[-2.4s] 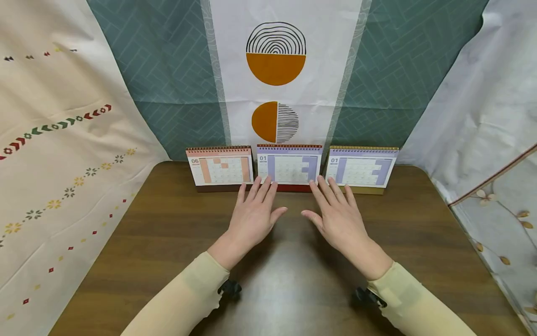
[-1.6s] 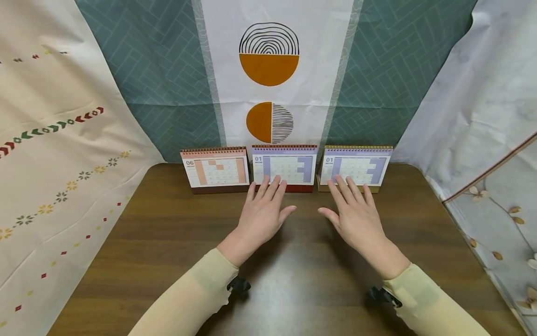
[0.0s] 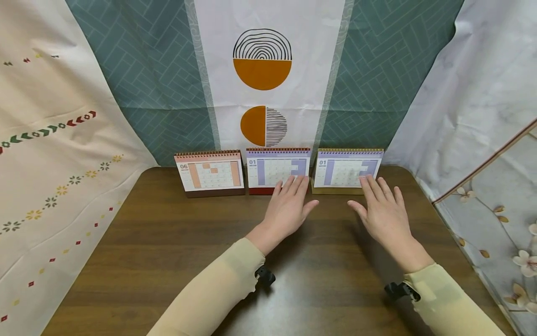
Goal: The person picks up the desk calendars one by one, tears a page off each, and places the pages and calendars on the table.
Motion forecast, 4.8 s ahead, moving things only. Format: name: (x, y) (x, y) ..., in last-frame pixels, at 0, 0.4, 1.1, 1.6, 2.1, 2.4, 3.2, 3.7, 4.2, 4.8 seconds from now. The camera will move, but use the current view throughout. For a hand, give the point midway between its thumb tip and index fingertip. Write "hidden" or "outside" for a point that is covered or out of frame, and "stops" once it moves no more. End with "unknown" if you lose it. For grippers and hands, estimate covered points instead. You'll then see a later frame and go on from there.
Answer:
purple desk calendar with tan base: (347, 171) (347, 171) (347, 171) (347, 171) (347, 171) (349, 171) (349, 171) (354, 177) (355, 181) (358, 186)
left hand: (311, 189) (314, 188) (320, 186) (322, 180) (321, 176) (320, 174) (320, 176) (322, 181) (319, 189) (323, 192)

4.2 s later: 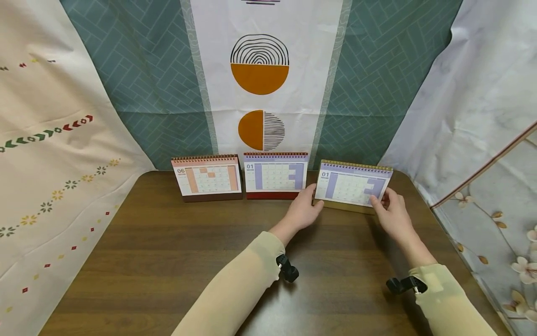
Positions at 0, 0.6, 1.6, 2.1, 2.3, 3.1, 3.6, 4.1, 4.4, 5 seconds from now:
purple desk calendar with tan base: (352, 186) (356, 191) (333, 194) (315, 190) (310, 189) (295, 187) (290, 182) stops
left hand: (317, 193) (321, 196) (293, 202) (274, 200) (270, 201) (265, 202) (258, 199) stops
right hand: (372, 195) (383, 194) (364, 198) (345, 194) (340, 193) (326, 186) (320, 186) stops

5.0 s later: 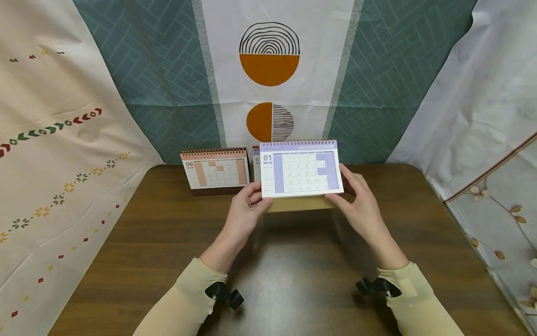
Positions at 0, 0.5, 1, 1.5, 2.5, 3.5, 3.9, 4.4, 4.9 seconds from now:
right hand: (332, 181) (331, 181) (329, 182) (329, 184) (322, 189) (321, 187) (320, 189) (320, 188) (331, 179)

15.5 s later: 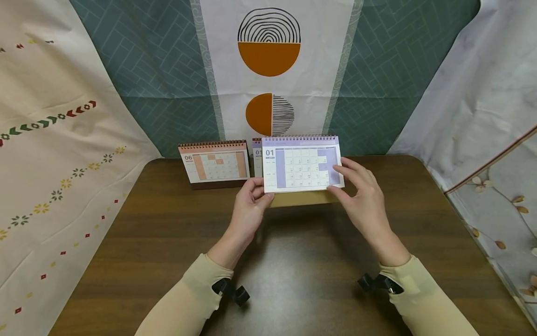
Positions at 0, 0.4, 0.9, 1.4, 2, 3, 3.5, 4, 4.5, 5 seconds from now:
right hand: (330, 179) (330, 180) (343, 165) (340, 166) (336, 177) (313, 188) (310, 189) (309, 192) (307, 193) (303, 193)

